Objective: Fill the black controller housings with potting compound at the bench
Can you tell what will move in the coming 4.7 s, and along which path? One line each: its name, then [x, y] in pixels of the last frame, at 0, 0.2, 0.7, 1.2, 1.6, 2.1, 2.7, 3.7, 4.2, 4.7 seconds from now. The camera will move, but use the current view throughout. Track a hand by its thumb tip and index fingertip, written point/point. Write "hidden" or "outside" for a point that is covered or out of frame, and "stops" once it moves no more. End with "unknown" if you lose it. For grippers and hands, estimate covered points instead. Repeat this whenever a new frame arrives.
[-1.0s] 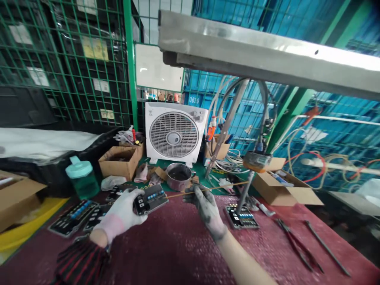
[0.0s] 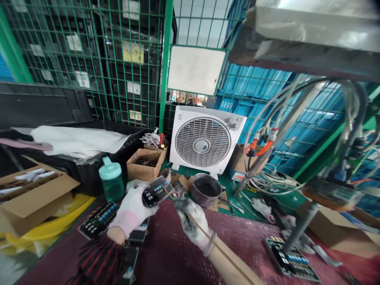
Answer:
black controller housing with blue terminals: [157, 192] [156, 189] [152, 185] [149, 182] [150, 180] [148, 181] [148, 189] [150, 186] [149, 182] [148, 173]
long thin wooden stick: [205, 233] [193, 234] [198, 221] [190, 212] [183, 211] [177, 220] [197, 181] [197, 183] hidden hidden
left hand: [156, 205]/[152, 189] [153, 202]/[148, 186] [150, 198]/[145, 183] [148, 195]/[143, 180] [147, 192]/[142, 178] [146, 193]/[142, 181] [145, 201]/[143, 187] [148, 197]/[143, 184] [148, 194]/[144, 182] [147, 184]/[143, 172]
right hand: [178, 209]/[172, 207] [172, 209]/[166, 206] [171, 200]/[165, 198] [168, 194]/[161, 194] [163, 194]/[156, 191] [161, 199]/[151, 194] [180, 178]/[177, 181] [180, 178]/[180, 180] unknown

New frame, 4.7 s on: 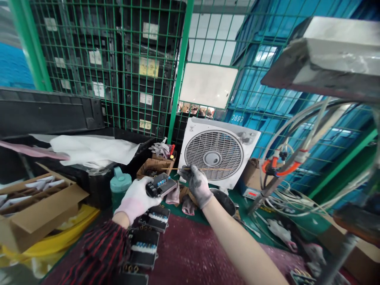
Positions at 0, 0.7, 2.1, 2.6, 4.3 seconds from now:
black controller housing with blue terminals: [161, 186] [164, 185] [169, 199] [203, 237] outside
left hand: [161, 198]/[156, 184] [161, 197]/[157, 182] [162, 216]/[162, 195] [193, 254]/[197, 227] outside

